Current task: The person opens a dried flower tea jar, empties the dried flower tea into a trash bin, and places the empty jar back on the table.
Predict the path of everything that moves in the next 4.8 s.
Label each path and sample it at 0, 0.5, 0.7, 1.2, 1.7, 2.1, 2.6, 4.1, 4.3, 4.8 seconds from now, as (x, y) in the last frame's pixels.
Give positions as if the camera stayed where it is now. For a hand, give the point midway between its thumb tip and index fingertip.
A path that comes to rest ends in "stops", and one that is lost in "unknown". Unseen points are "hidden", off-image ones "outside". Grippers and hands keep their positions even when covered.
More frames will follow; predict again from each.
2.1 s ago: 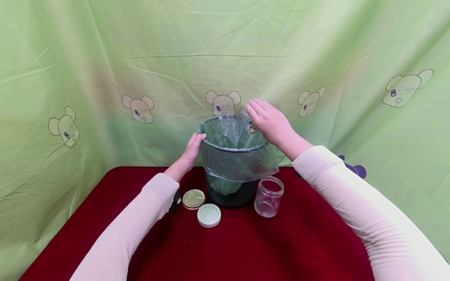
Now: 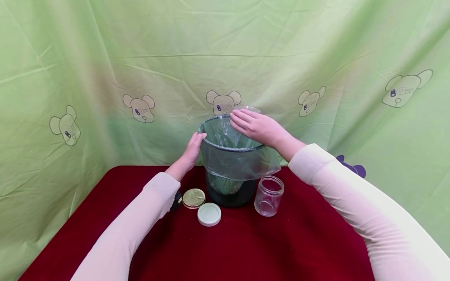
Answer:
short clear plastic jar: (247, 119) (245, 118) (245, 118) (245, 116) (246, 116) (248, 117) (255, 113) (283, 135) (280, 143) (269, 164)
right hand: (242, 123) (241, 126) (243, 123) (250, 119) (242, 123) (245, 118) (263, 103) (289, 137) (287, 144) (275, 167)

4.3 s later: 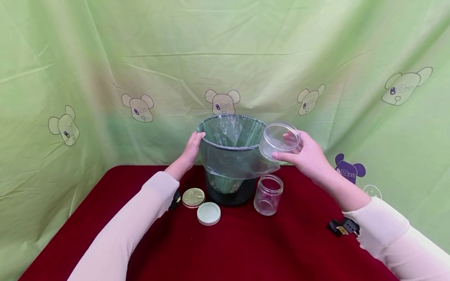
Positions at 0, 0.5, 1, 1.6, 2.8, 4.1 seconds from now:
short clear plastic jar: (278, 142) (268, 163) (253, 188) (244, 206) (239, 215) (239, 216)
left hand: (208, 133) (208, 133) (208, 133) (208, 133) (208, 133) (199, 130)
right hand: (286, 143) (274, 166) (259, 191) (250, 209) (246, 219) (254, 203)

